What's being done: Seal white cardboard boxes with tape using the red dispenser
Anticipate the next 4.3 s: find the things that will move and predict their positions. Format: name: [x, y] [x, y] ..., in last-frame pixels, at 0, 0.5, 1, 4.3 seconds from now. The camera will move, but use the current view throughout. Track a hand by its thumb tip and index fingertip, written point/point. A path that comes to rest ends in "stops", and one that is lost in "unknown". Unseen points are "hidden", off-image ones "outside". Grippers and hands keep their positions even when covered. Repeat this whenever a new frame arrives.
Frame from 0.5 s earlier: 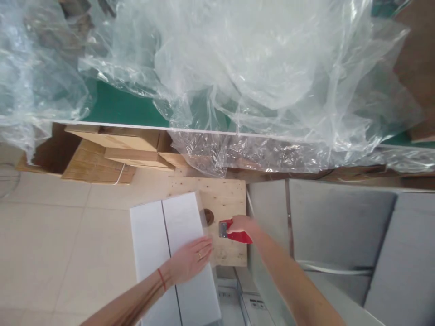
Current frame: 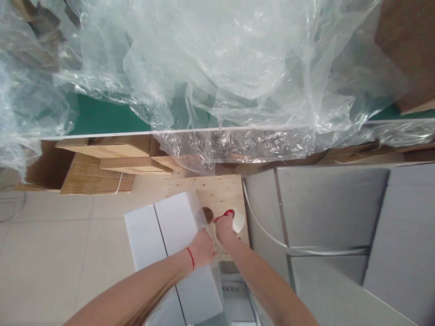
white cardboard box: [171, 261] [172, 262] [162, 278] hidden
red tape dispenser: [230, 220] [242, 244] outside [239, 299]
right hand: [216, 229]/[220, 227] [239, 235]/[240, 244] outside [228, 300]/[242, 302]

